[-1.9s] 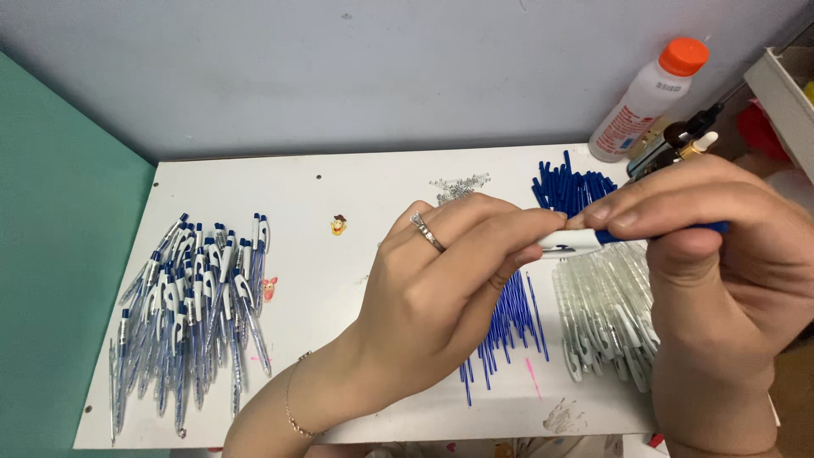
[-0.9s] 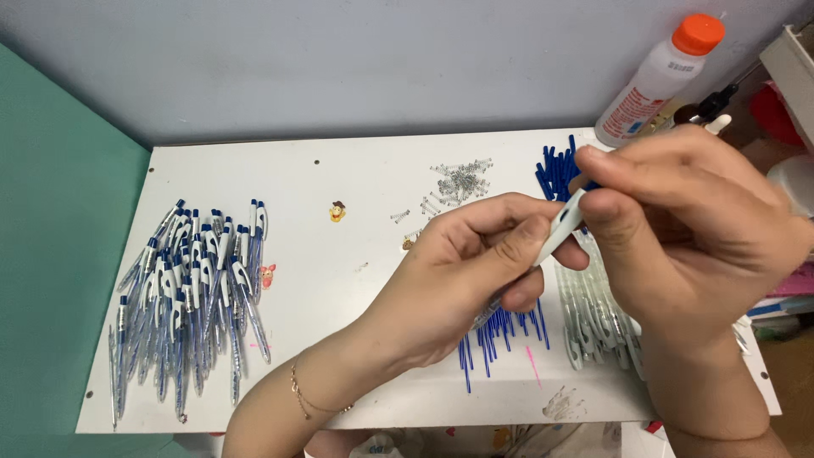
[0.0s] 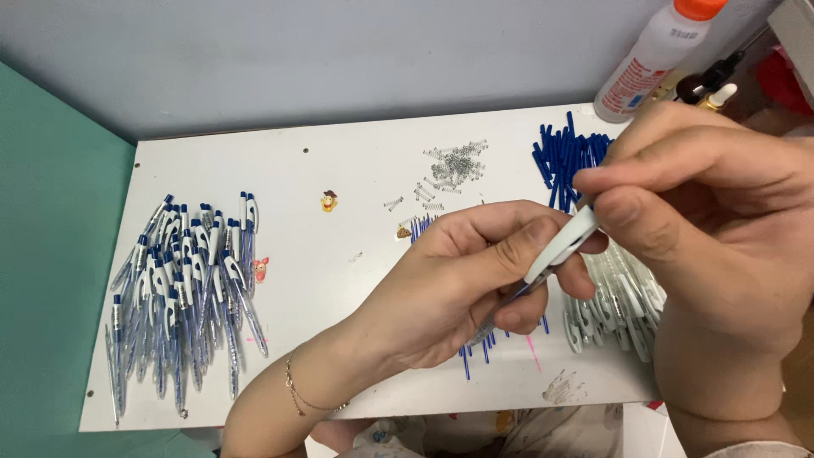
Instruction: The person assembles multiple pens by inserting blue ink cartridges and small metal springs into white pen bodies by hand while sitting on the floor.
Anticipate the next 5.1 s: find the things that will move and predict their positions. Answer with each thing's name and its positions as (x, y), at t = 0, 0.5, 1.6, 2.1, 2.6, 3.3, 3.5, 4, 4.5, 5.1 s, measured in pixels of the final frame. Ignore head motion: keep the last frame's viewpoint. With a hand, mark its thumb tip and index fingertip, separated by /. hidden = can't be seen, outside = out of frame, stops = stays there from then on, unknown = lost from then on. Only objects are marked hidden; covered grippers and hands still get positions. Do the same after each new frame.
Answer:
clear pen body with white clip: (535, 272) (534, 270) (540, 275) (361, 205) hidden hidden hidden hidden hidden hidden
blue ink cartridge: hidden hidden hidden hidden hidden hidden hidden (411, 254) (456, 194) (616, 159)
left hand: (546, 231)/(590, 248) (546, 231)/(573, 245) (541, 235)/(574, 249) (369, 217)/(390, 195) (163, 272)/(161, 256) (422, 260)/(393, 251) (401, 267)/(391, 273) (395, 271)/(388, 280) (455, 215)/(451, 212) (367, 202)/(370, 202)
right hand: (601, 193)/(596, 171) (586, 178)/(582, 165) unknown

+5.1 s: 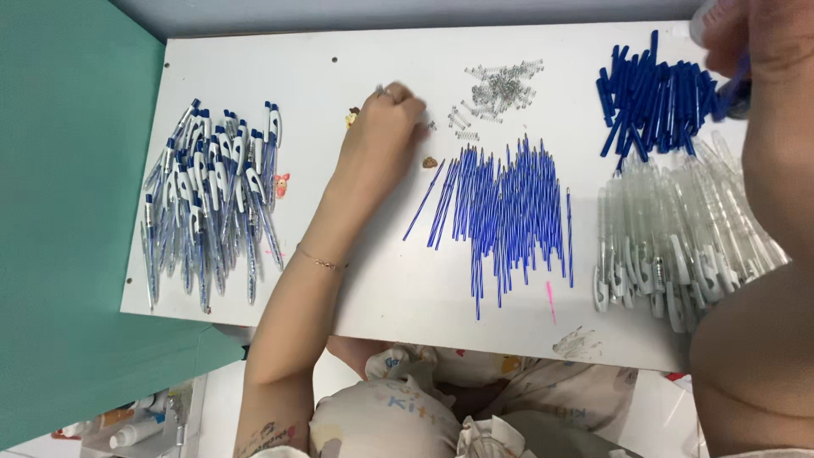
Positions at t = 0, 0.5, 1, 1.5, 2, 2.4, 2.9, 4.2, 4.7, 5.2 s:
blue ink cartridge: (730, 89) (590, 107) (528, 111) (522, 126) (527, 124) (501, 131) (495, 140) (490, 160) (552, 151) (562, 141)
small metal spring: hidden (435, 100) (487, 120) (493, 127) (494, 129) (456, 122) (479, 119) (460, 157) (475, 170) (499, 149)
left hand: (406, 129)/(409, 130) (418, 104)/(422, 106) (469, 128)/(474, 128) (471, 129)/(479, 131) (474, 132)/(482, 137) (464, 132)/(438, 77) (463, 130)/(468, 109) (449, 163)/(373, 118) (454, 187)/(416, 145) (434, 111)/(444, 99)
right hand: outside/(708, 43) (562, 99)/(556, 97) (557, 97)/(549, 112) (558, 106)/(538, 131) (568, 98)/(545, 126) (513, 135)/(509, 131) (502, 150)/(495, 136) (514, 114)/(505, 141) (470, 175)/(489, 148) unknown

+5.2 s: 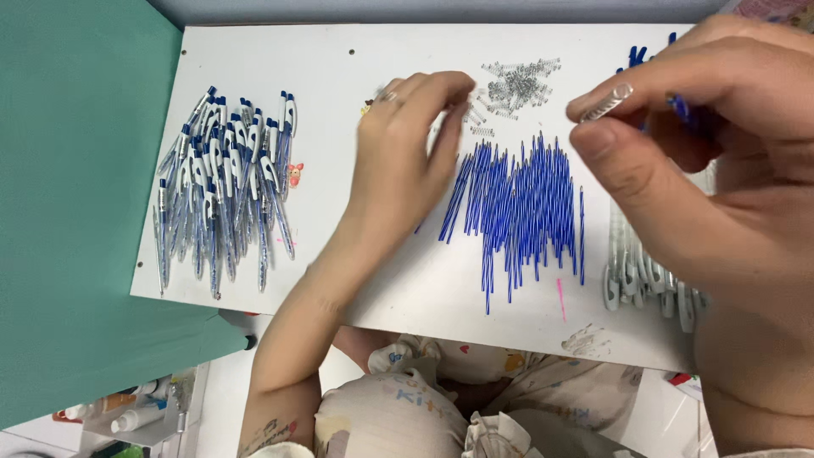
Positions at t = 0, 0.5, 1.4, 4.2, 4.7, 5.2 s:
blue ink cartridge: (590, 133) (596, 127) (524, 147) hidden (649, 162) (627, 148)
small metal spring: (527, 140) (544, 126) (461, 122) hidden hidden hidden
left hand: (456, 104)/(468, 93) (440, 111)/(452, 107) (459, 134)/(472, 115) (626, 341)/(638, 345) (580, 201)/(579, 179) (575, 200)/(573, 176)

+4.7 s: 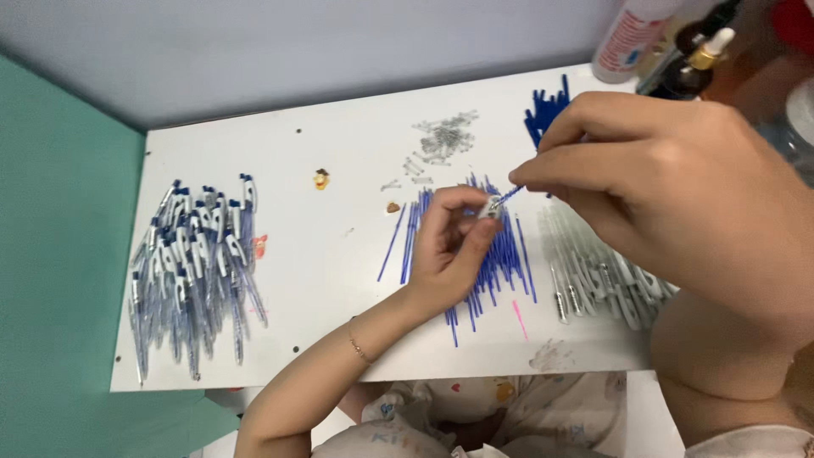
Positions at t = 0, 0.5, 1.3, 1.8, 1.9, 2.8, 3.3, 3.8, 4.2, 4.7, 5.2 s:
clear pen body with white clip: (488, 210) (490, 212) (465, 202) (462, 205) (467, 197) (459, 193) (456, 199) (463, 202) (458, 196) (479, 202) (475, 208)
dark blue pen plunger: hidden hidden hidden hidden (541, 105) (489, 156) (474, 182) (458, 198) (445, 178) (475, 179) (485, 185)
left hand: (490, 226)/(486, 209) (490, 226)/(485, 206) (463, 211)/(461, 186) (452, 209)/(463, 177) (456, 210)/(464, 174) (439, 204)/(457, 180) (439, 207)/(456, 187) (440, 207)/(463, 188) (440, 207)/(459, 182) (465, 218)/(470, 193) (458, 220)/(472, 197)
right hand: (548, 169)/(526, 182) (557, 152)/(518, 169) (537, 107)/(517, 105) (542, 116)/(534, 117) (543, 107)/(533, 101) (492, 156)/(474, 154) (473, 188)/(460, 155) (454, 202)/(430, 155) (445, 177)/(419, 144) (470, 178)/(476, 154) (487, 183)/(496, 163)

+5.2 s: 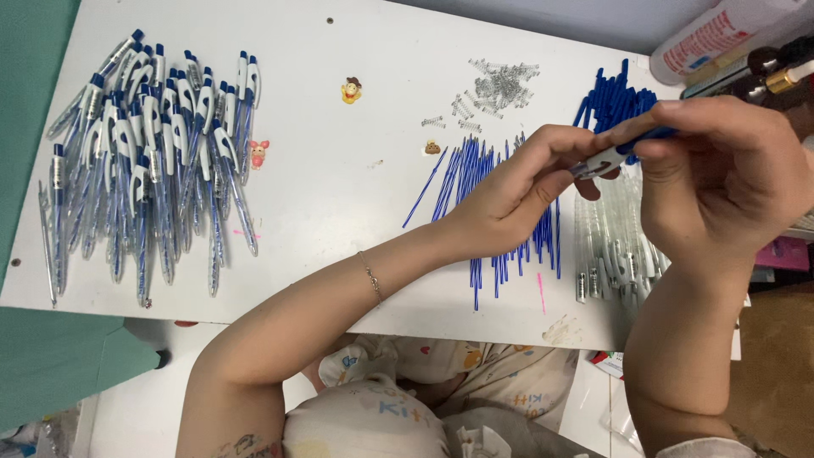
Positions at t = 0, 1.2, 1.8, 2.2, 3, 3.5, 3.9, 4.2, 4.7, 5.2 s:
clear pen body with white clip: (598, 164) (603, 175) (595, 173) (591, 194) (580, 158) hidden hidden hidden hidden hidden
dark blue pen plunger: (644, 139) (654, 162) (647, 144) (642, 131) (640, 107) hidden hidden hidden hidden hidden
small metal spring: hidden hidden hidden (433, 121) (433, 121) (433, 121) (433, 121) (433, 121) (451, 132) (474, 146)
left hand: (570, 172)/(597, 151) (567, 174)/(604, 155) (569, 176)/(603, 157) (580, 192)/(612, 166) (564, 174)/(589, 141) (126, 161)/(119, 132) (162, 141)/(148, 126) (313, 120)/(323, 109) (394, 130)/(408, 127) (467, 139)/(467, 145)
right hand: (652, 136)/(671, 116) (670, 147)/(681, 141) (625, 142)/(640, 126) (649, 124)/(644, 106) (655, 131)/(689, 65) (515, 207)/(536, 207) (522, 211)/(533, 227) (526, 212)/(529, 223) (527, 213)/(532, 224) (520, 202)/(519, 199)

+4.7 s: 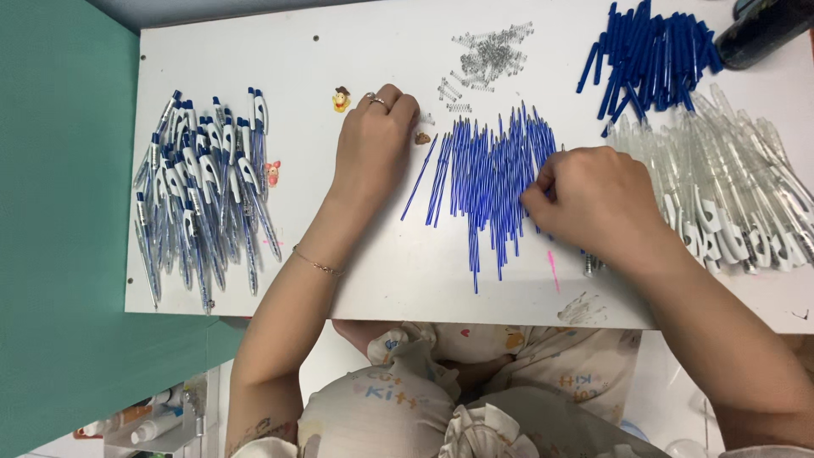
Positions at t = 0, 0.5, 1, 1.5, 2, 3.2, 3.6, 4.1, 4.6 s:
blue ink cartridge: hidden (492, 168) (494, 171) (493, 172) (547, 231) (697, 323) (730, 302) (700, 292) hidden
small metal spring: (430, 123) (445, 135) (445, 138) (455, 145) (533, 225) (696, 308) (709, 287) (666, 279) hidden
clear pen body with white clip: hidden hidden hidden hidden hidden hidden (698, 263) (656, 275) (561, 232)
left hand: (391, 127)/(402, 122) (436, 131)/(440, 135) (432, 131)/(438, 137) (435, 135)/(450, 141) (512, 216)/(523, 214) (621, 220)/(641, 230) (688, 240)/(708, 245) (629, 244)/(658, 257) (546, 228)/(571, 226)
right hand: (534, 189)/(546, 199) (508, 183)/(507, 180) (510, 184)/(510, 185) (507, 186)/(507, 182) (521, 235)/(518, 224) (694, 335)/(709, 335) (749, 312)/(747, 316) (751, 298)/(720, 296) (602, 256)/(574, 222)

